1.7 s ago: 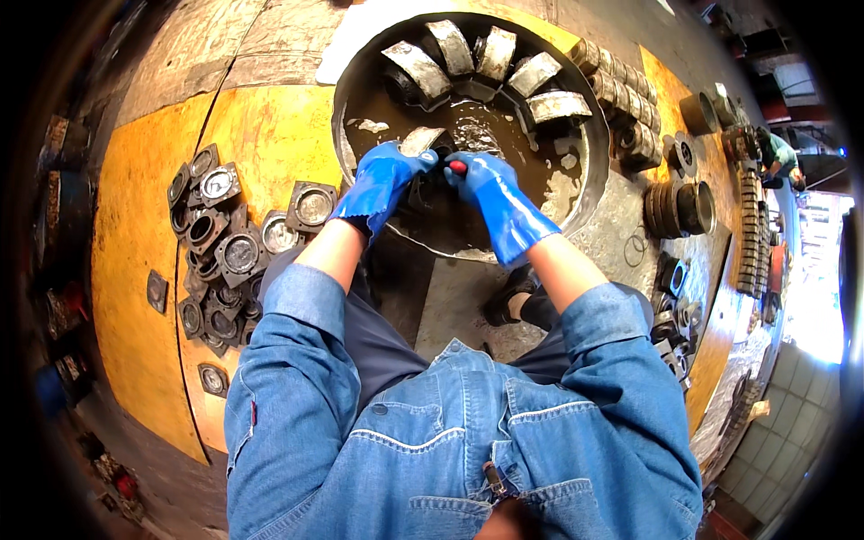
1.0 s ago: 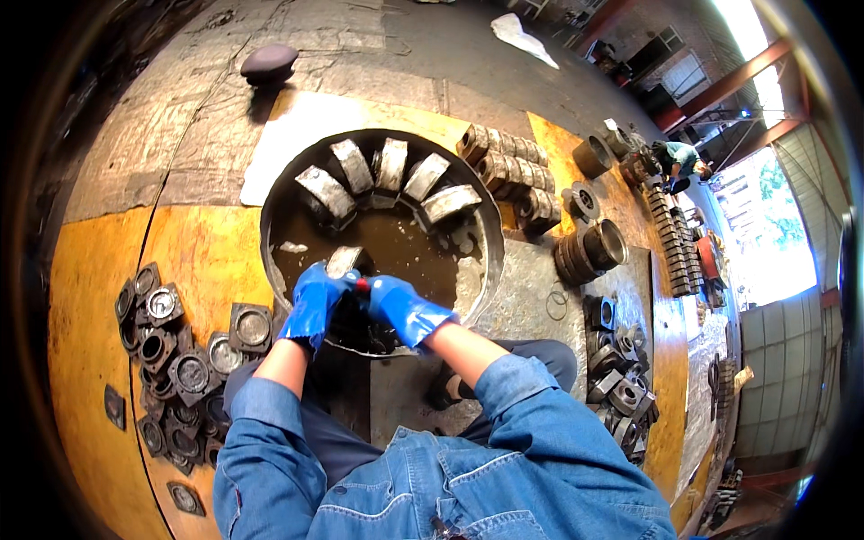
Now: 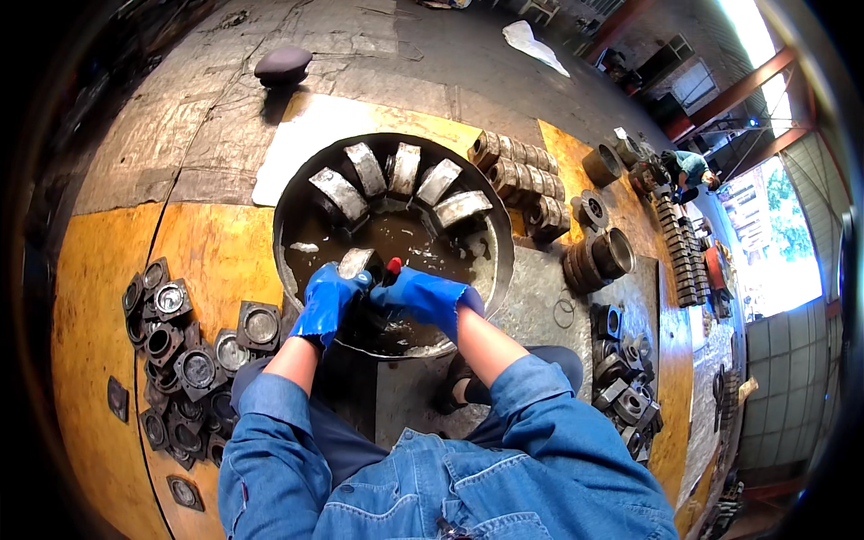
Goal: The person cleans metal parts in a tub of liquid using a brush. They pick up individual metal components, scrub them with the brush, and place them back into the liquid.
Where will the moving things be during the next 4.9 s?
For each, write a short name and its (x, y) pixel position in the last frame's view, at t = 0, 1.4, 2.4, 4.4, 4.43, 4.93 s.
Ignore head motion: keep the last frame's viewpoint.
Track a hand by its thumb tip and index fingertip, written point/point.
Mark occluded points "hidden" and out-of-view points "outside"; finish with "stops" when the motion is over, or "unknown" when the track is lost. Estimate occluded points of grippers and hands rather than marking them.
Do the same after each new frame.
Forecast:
red-tipped cleaning brush: (387, 279) (426, 267) (440, 268) (418, 230) (420, 231) (373, 241)
metal bearing housing: (358, 277) (358, 275) (387, 278) (379, 277) (379, 278) (365, 297)
left hand: (367, 275)/(342, 272) (369, 276)/(342, 271) (374, 304)/(366, 269) (361, 228)/(378, 237) (366, 232)/(384, 242) (382, 311)/(391, 311)
right hand: (376, 298)/(384, 301) (418, 265)/(415, 273) (442, 257)/(431, 258) (413, 228)/(406, 229) (414, 227)/(406, 228) (366, 244)/(370, 247)

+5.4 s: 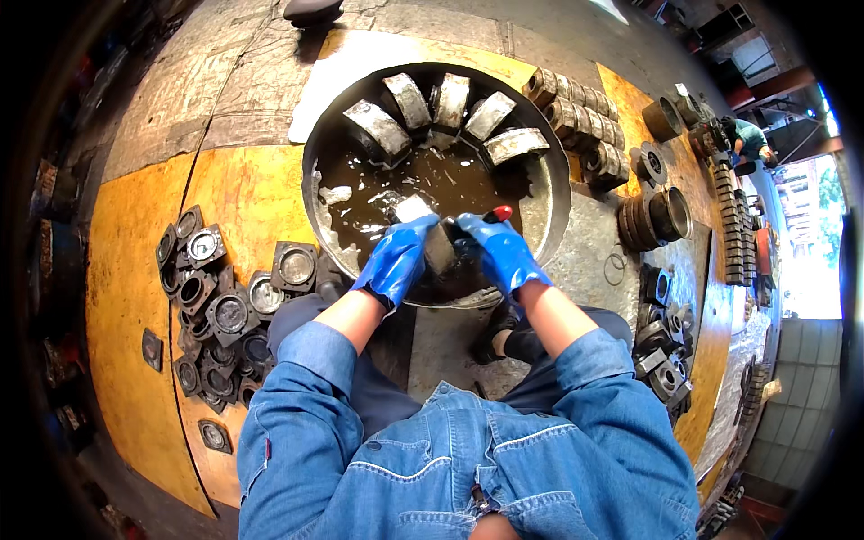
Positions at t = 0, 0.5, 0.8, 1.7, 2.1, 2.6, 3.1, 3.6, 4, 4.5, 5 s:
red-tipped cleaning brush: (473, 224) (492, 189) (469, 199) (465, 200) (512, 209) (452, 194) (438, 190) (418, 197) (432, 272) (424, 230) (450, 212)
metal bearing housing: (427, 235) (443, 240) (439, 241) (442, 240) (441, 220) (397, 224) (393, 223) (391, 225) (399, 223) stops
left hand: (422, 236)/(433, 216) (446, 250)/(450, 246) (460, 244)/(439, 249) (457, 251)/(444, 248) (452, 230)/(448, 224) (392, 214)/(401, 219) (386, 209)/(398, 213) (366, 212)/(369, 194) (369, 205)/(375, 194) (375, 215)/(383, 195) (387, 203)/(392, 203)
right hand: (466, 213)/(458, 222) (482, 178)/(469, 184) (460, 196)/(452, 204) (453, 202)/(454, 207) (489, 197)/(481, 203) (450, 187)/(445, 192) (428, 188)/(426, 193) (404, 196)/(404, 197) (420, 271)/(417, 266) (420, 228)/(417, 220) (449, 197)/(440, 204)

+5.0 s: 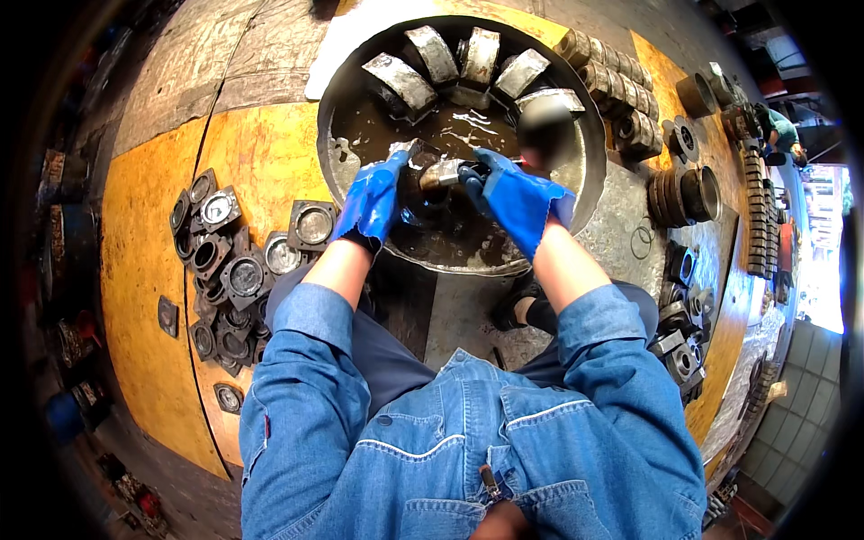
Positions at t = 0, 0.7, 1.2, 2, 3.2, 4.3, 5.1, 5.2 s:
red-tipped cleaning brush: (474, 171) (466, 150) (473, 215) (485, 187) (435, 234) (477, 190) (494, 193) (500, 195)
metal bearing housing: (420, 182) (413, 182) (415, 183) (410, 182) (415, 182) (425, 180) (464, 192) (472, 191)
left hand: (407, 162)/(412, 161) (396, 154)/(402, 169) (397, 150)/(401, 173) (397, 153)/(400, 174) (382, 157)/(387, 165) (429, 147)/(407, 152) (492, 186)/(458, 163) (498, 186)/(468, 158)
right hand: (473, 156)/(464, 163) (465, 144)/(456, 145) (463, 205)/(456, 222) (479, 178)/(467, 179) (432, 237)/(425, 228) (467, 187)/(469, 199) (484, 182)/(475, 191) (494, 180)/(483, 186)

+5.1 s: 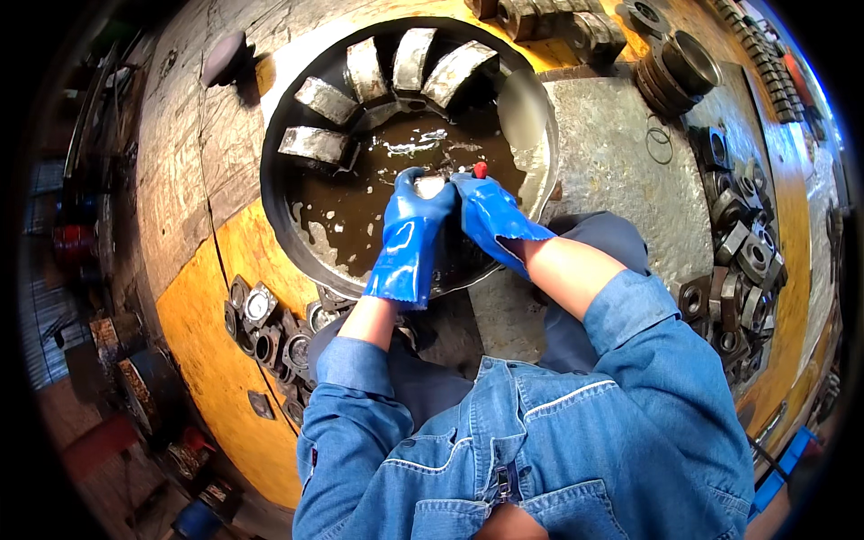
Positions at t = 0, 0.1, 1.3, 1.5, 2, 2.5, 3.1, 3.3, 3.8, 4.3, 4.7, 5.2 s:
red-tipped cleaning brush: (468, 182) (474, 182) (474, 167) (471, 172) (448, 193) (428, 183) (460, 157) (452, 169) (457, 165) (462, 166) (426, 161) (428, 182)
metal bearing housing: (433, 200) (439, 196) (416, 224) (418, 218) (422, 220) (404, 220) (399, 214) (392, 214) (399, 214) (402, 215) (393, 220) (388, 222)
left hand: (453, 183)/(416, 174) (457, 179)/(421, 165) (407, 279)/(382, 232) (397, 271)/(375, 226) (430, 238)/(402, 204) (425, 243)/(381, 220) (411, 251)/(371, 239) (409, 251)/(367, 241) (408, 251)/(370, 238) (409, 251)/(371, 238) (406, 252)/(367, 242) (402, 252)/(367, 242)
right hand: (451, 178)/(451, 189) (458, 172)/(454, 181) (457, 167)/(459, 175) (448, 175)/(450, 177) (438, 186)/(436, 196) (420, 181)/(417, 179) (455, 162)/(454, 175) (447, 172)/(451, 176) (446, 169)/(450, 176) (455, 160)/(460, 166) (421, 162)/(421, 172) (432, 196)/(438, 193)

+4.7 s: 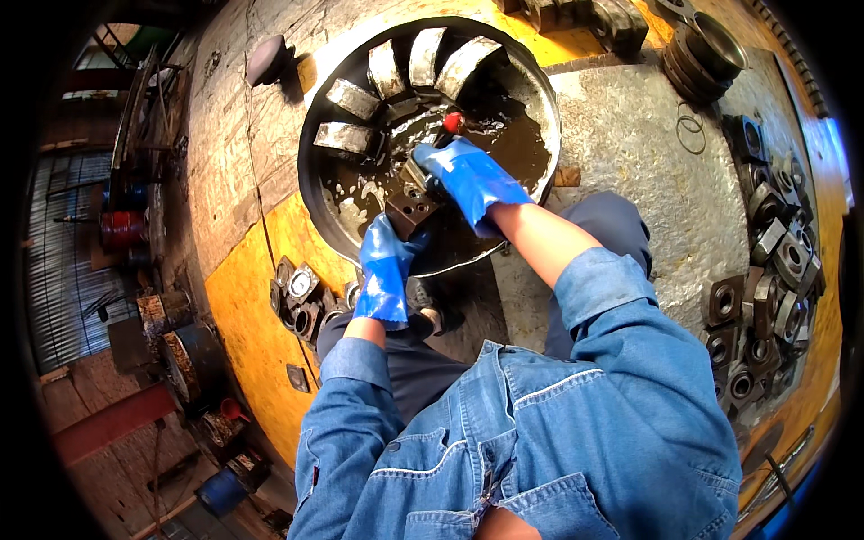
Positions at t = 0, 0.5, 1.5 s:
red-tipped cleaning brush: (433, 150) (440, 169) (424, 164)
right hand: (426, 151)/(433, 160) (442, 182)/(452, 180) (423, 176)/(432, 180)

